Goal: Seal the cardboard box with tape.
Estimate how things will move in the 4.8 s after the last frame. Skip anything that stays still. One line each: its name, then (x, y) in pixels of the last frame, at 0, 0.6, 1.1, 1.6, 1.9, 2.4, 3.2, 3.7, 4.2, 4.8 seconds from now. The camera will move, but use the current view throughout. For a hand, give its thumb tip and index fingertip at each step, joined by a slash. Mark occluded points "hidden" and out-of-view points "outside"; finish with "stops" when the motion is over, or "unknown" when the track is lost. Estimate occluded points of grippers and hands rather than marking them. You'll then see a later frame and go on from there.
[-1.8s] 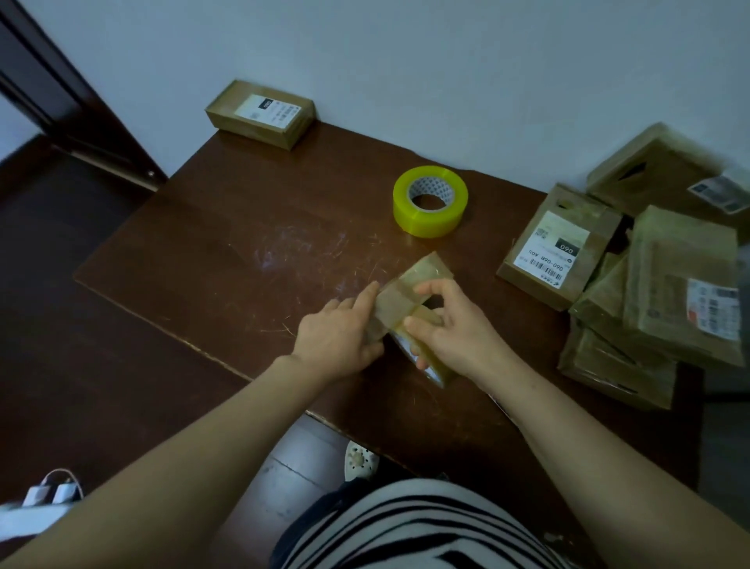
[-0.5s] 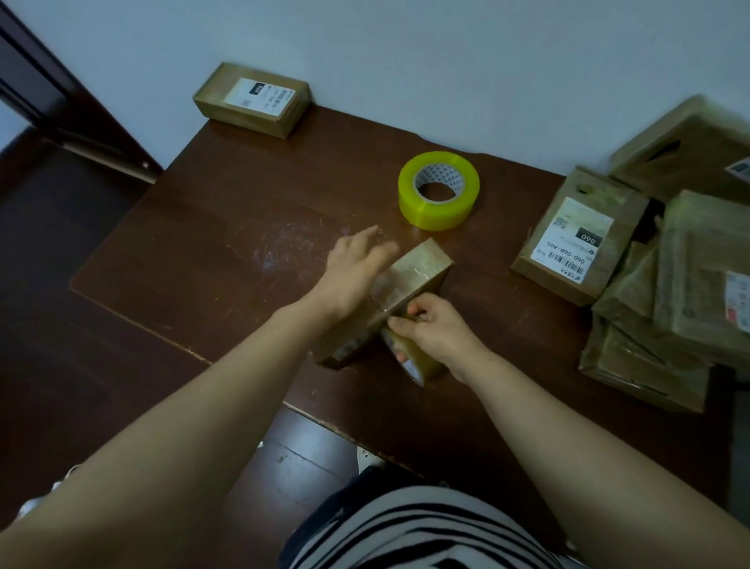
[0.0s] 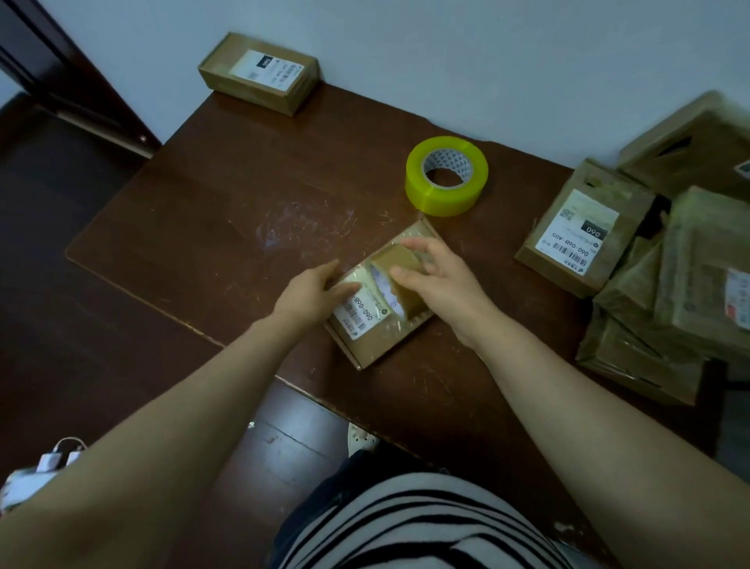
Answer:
cardboard box with white and pale green label: (377, 299) (389, 296) (392, 300) (389, 304) (387, 303) (407, 287) (391, 283) (395, 278) (376, 303) (375, 295)
thin brownish tape roll: (395, 283) (437, 380) (433, 394) (429, 390) (431, 388) (422, 348) (405, 356) (404, 358) (364, 296) (421, 353)
left hand: (360, 285)/(335, 254) (395, 353)/(363, 253) (415, 289)/(373, 246) (385, 231)/(367, 248) (392, 257)/(391, 244) (391, 351)/(376, 270) (428, 262)/(386, 227) (401, 295)/(394, 242) (324, 251)/(314, 226) (381, 353)/(320, 273)
right hand: (389, 272)/(392, 243) (418, 344)/(410, 327) (402, 347)/(400, 341) (400, 348)/(398, 347) (401, 347)/(397, 351) (398, 307)/(386, 265) (385, 320)/(398, 314) (387, 321)/(409, 322) (356, 276)/(358, 248) (399, 331)/(393, 332)

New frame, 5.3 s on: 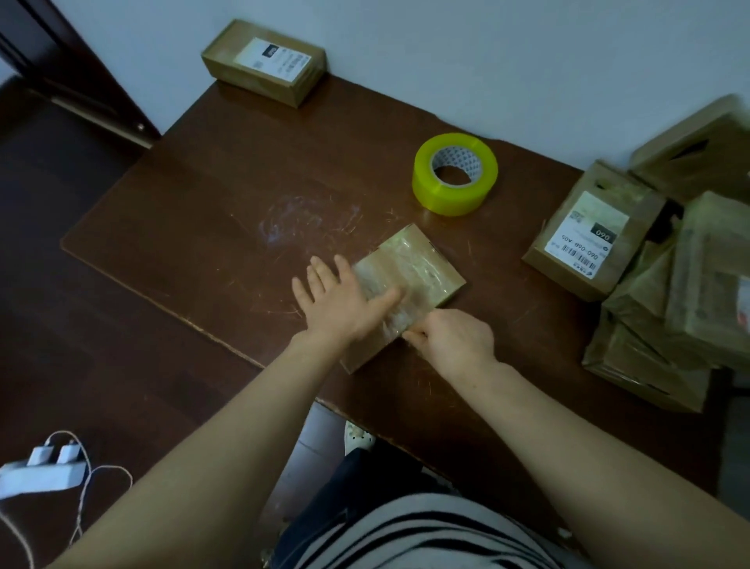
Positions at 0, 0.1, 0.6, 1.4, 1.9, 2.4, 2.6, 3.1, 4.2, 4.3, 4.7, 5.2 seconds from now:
cardboard box with white and pale green label: (384, 297) (386, 294) (383, 299) (394, 293) (390, 280) (388, 267) (398, 273) (400, 295) (438, 265) (450, 274) stops
thin brownish tape roll: (422, 346) (423, 345) (427, 342) (436, 334) (413, 340) (399, 323) (398, 340) (400, 353) (424, 339) stops
silver utility knife: (541, 374) (541, 374) (541, 374) (541, 374) (541, 374) (541, 374) (541, 374) (541, 374) (541, 374) (541, 374) (529, 408) (512, 322)
left hand: (408, 287)/(335, 252) (421, 272)/(352, 242) (413, 265)/(365, 240) (391, 337)/(384, 249) (374, 310)/(368, 244) (409, 220)/(383, 256) (442, 240)/(401, 269) (428, 232)/(428, 223) (425, 289)/(425, 299) (428, 288)/(426, 299) (436, 283)/(430, 294) (429, 289)/(427, 298)
right hand: (404, 330)/(418, 343) (404, 329)/(417, 342) (406, 319)/(411, 331) (411, 278)/(411, 267) (400, 293)/(427, 308) (393, 293)/(409, 290) (394, 305)/(411, 307) (436, 329)/(433, 243) (472, 307)/(443, 232) (519, 297)/(502, 244) (521, 406)/(523, 377) (494, 298)/(487, 309)

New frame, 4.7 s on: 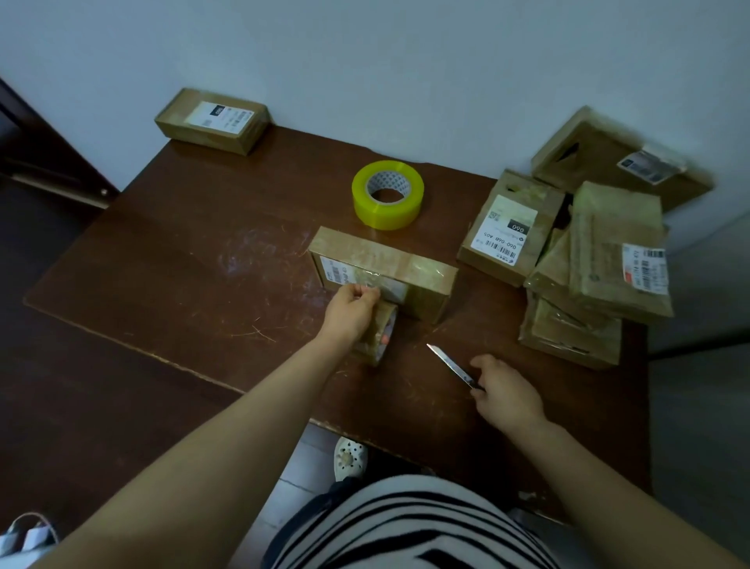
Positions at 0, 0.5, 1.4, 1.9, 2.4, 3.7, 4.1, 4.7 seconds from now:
cardboard box with white and pale green label: (383, 272) (383, 272) (383, 272) (379, 270) (378, 270) (378, 272) (388, 262) (401, 294)
thin brownish tape roll: (375, 334) (372, 337) (371, 336) (366, 339) (348, 346) (349, 346) (347, 347) (373, 334)
silver utility knife: (466, 378) (411, 284) (459, 357) stops
left hand: (376, 284)/(374, 295) (372, 291)/(371, 298) (369, 289)/(371, 297) (369, 293)/(368, 298) (348, 301)/(351, 307) (346, 300)/(346, 306) (349, 294)/(340, 309) (369, 305)/(367, 299)
right hand: (472, 386)/(472, 361) (415, 283)/(414, 295) (448, 353)/(447, 350) (358, 277)/(368, 232) (364, 278)/(367, 228) (367, 285)/(368, 230) (389, 281)/(378, 225) (378, 295)/(385, 268)

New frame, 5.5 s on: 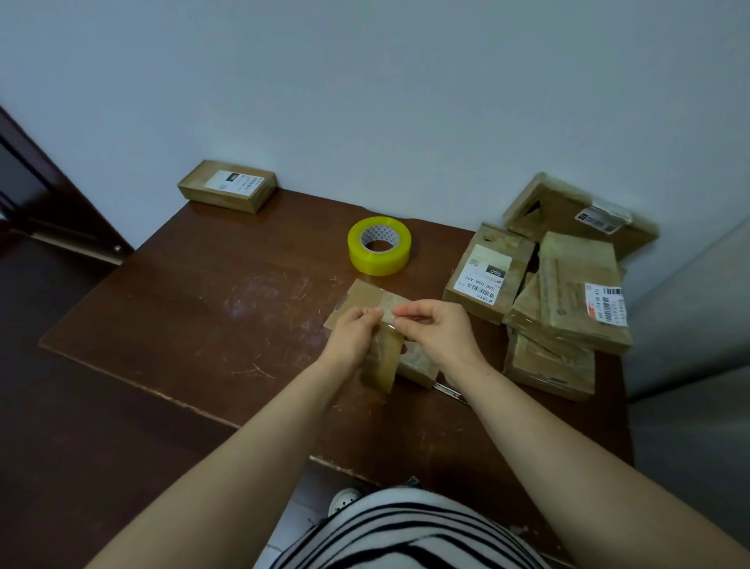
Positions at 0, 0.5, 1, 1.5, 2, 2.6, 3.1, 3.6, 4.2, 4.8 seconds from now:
cardboard box with white and pale green label: (387, 326) (387, 326) (387, 326) (387, 326) (387, 326) (384, 326) (387, 295) (392, 317) stops
thin brownish tape roll: (382, 358) (404, 351) (408, 347) (413, 352) (344, 317) (299, 289) (319, 284) stops
left hand: (380, 311)/(384, 316) (393, 312)/(394, 320) (414, 321)/(424, 306) (396, 310)/(392, 317) (319, 293)/(321, 295) (290, 310)/(283, 305) (317, 283)/(315, 289) (414, 277)/(400, 291) (413, 284)/(394, 302) (378, 331)/(372, 288)
right hand: (391, 323)/(389, 313) (406, 315)/(403, 313) (415, 313)/(416, 314) (399, 326)/(417, 291) (372, 320)/(396, 288) (393, 363)/(449, 307) (423, 291)/(440, 280) (428, 297)/(437, 294) (430, 296)/(435, 306) (427, 289)/(432, 291)

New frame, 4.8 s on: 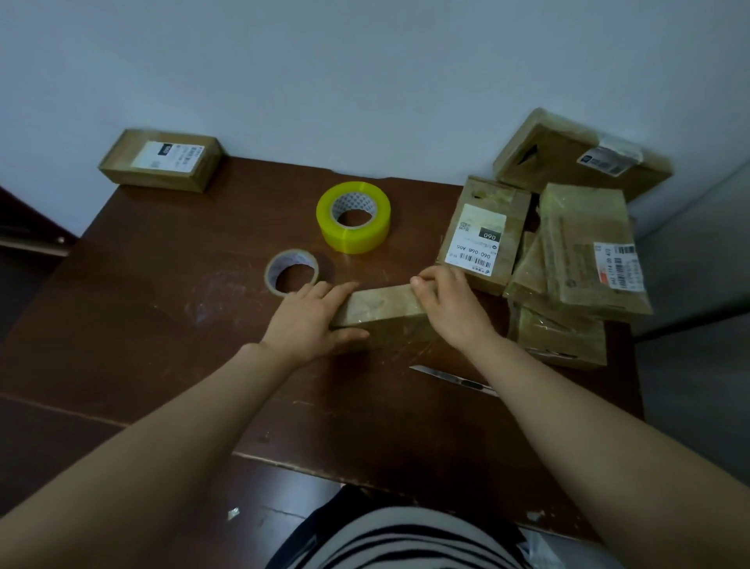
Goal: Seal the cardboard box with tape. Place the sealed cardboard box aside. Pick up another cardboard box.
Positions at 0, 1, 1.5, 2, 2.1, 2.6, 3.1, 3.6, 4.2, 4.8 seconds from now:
cardboard box with white and pale green label: (381, 314) (256, 308) (60, 300) (71, 256) (90, 239) (139, 208) stops
left hand: (366, 332)/(353, 277) (158, 308)/(145, 323) outside outside (11, 260)/(19, 248) (83, 231)/(90, 220) (94, 228)/(98, 219) (245, 275)/(252, 252) (399, 313)/(396, 286) (471, 271)/(473, 257)
right hand: (417, 274)/(422, 272) (319, 256)/(287, 273) (129, 297)/(131, 289) (120, 265)/(154, 253) (133, 247)/(163, 237) (173, 219)/(199, 212) (175, 241)/(195, 242) (309, 334)/(306, 330) (502, 398)/(496, 390) (640, 311)/(622, 328)

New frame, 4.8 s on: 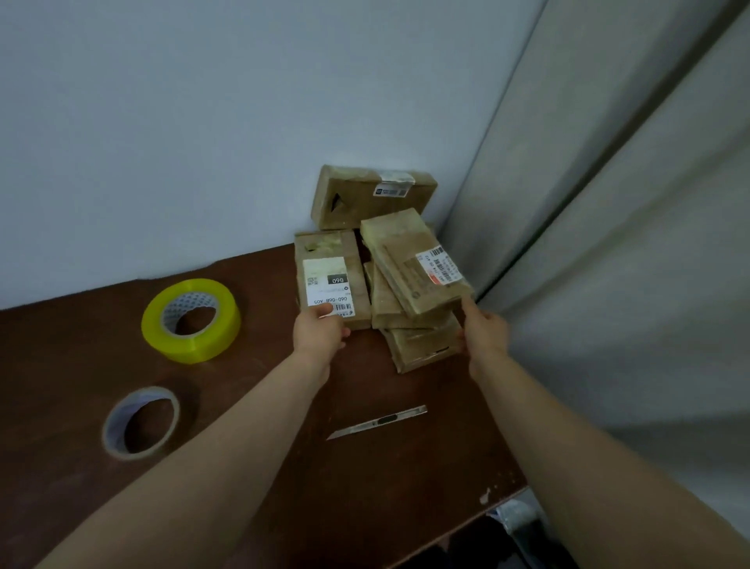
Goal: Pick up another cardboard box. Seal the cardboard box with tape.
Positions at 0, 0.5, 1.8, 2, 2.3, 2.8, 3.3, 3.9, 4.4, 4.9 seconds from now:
flat cardboard box with red-marked barcode label: (415, 262) (421, 254) (289, 324) (299, 327) (293, 333) (283, 361) (279, 390) (261, 453) (271, 405) (295, 395)
left hand: (336, 322)/(331, 307) (362, 315)/(357, 304) (231, 373)/(167, 329) (239, 402)/(211, 329) (232, 385)/(211, 339) (184, 361)/(196, 365) (176, 409)/(201, 410) (178, 508)/(190, 495) (161, 452)/(181, 446) (240, 467)/(227, 426)
right hand: (466, 294)/(463, 310) (477, 276)/(472, 273) (372, 322)/(360, 277) (377, 325)/(362, 271) (362, 308)/(351, 278) (353, 323)/(341, 290) (332, 339)/(328, 314) (307, 404)/(299, 373) (337, 380)/(313, 353) (359, 380)/(342, 337)

